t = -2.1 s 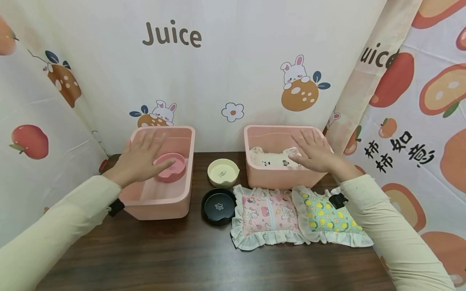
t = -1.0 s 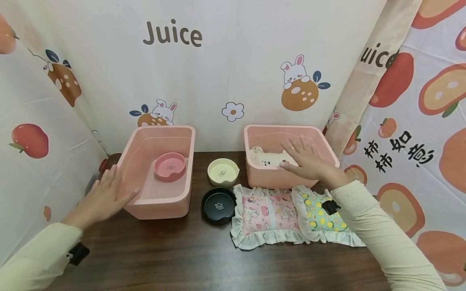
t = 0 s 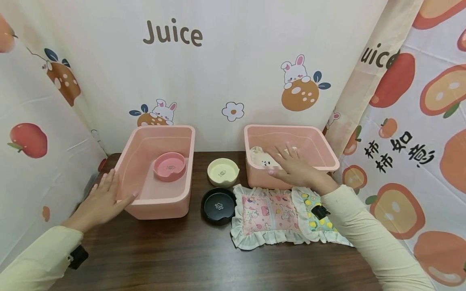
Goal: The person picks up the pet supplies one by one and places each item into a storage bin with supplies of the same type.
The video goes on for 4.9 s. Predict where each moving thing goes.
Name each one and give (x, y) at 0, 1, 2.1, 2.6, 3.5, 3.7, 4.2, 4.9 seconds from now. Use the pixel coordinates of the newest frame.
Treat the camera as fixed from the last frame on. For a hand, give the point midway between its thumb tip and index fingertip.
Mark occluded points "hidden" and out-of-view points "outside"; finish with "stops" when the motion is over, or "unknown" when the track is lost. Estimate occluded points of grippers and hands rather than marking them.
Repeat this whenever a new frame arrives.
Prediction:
black pet bowl: (218, 206) (218, 206) (218, 206) (219, 204) (219, 204) (219, 204) (218, 205) (216, 193)
right hand: (269, 161) (227, 193) (204, 220) (208, 218) (208, 217) (209, 214) (211, 210) (212, 201)

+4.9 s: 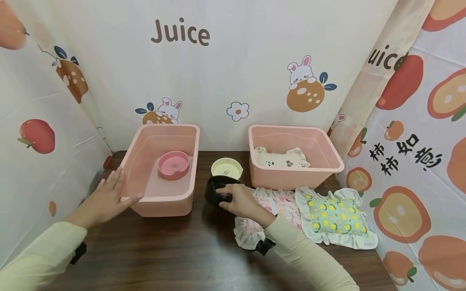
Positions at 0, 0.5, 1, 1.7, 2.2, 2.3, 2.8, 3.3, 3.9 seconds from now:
black pet bowl: (221, 192) (217, 171) (188, 157) (163, 167) (162, 176) (162, 179) (165, 185) (169, 187) (170, 187)
right hand: (216, 200) (210, 181) (181, 167) (153, 178) (150, 185) (150, 187) (154, 193) (159, 191) (162, 193)

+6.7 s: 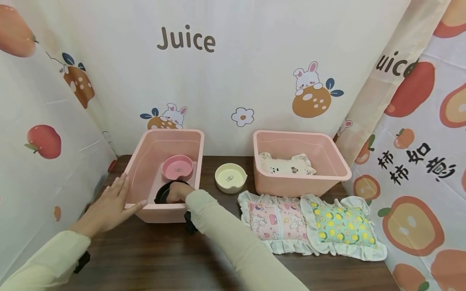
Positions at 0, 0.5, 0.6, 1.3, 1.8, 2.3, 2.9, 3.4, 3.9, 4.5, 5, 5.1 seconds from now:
right hand: (170, 202) (159, 200) (157, 198) (166, 181) (192, 167) (217, 173) (224, 185) (221, 189) (221, 187) (219, 186) (222, 183) (223, 182)

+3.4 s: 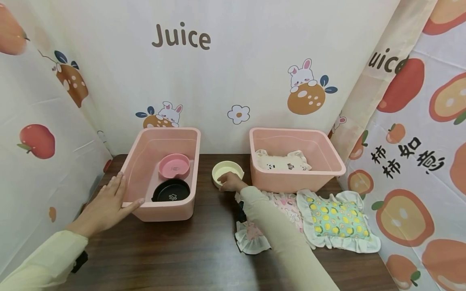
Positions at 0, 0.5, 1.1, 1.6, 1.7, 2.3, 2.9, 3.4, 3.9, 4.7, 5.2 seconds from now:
cream pet bowl: (227, 175) (228, 175) (227, 175) (229, 174) (230, 174) (229, 171) (223, 163) (214, 151) (194, 148) (165, 169) (166, 177)
right hand: (218, 187) (218, 185) (216, 183) (219, 180) (220, 180) (221, 174) (218, 166) (208, 155) (188, 155) (158, 182) (159, 192)

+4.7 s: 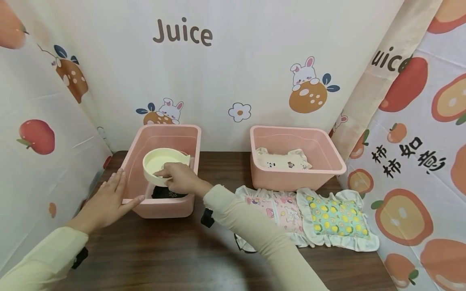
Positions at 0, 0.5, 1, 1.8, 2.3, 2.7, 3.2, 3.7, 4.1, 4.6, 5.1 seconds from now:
cream pet bowl: (166, 167) (167, 175) (167, 178) (169, 185) stops
right hand: (159, 180) (160, 190) (157, 195) (160, 198) (162, 198) (164, 194) (168, 194) (165, 194) (169, 177) (202, 163) unknown

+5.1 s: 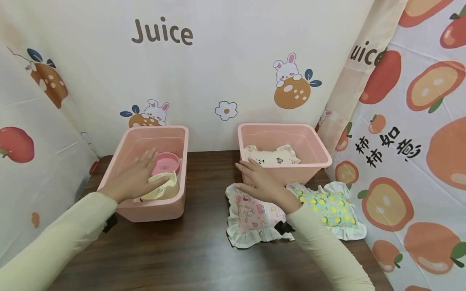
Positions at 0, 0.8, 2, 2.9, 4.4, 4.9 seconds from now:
left hand: (161, 166) (230, 154) (251, 153) (251, 153) unknown

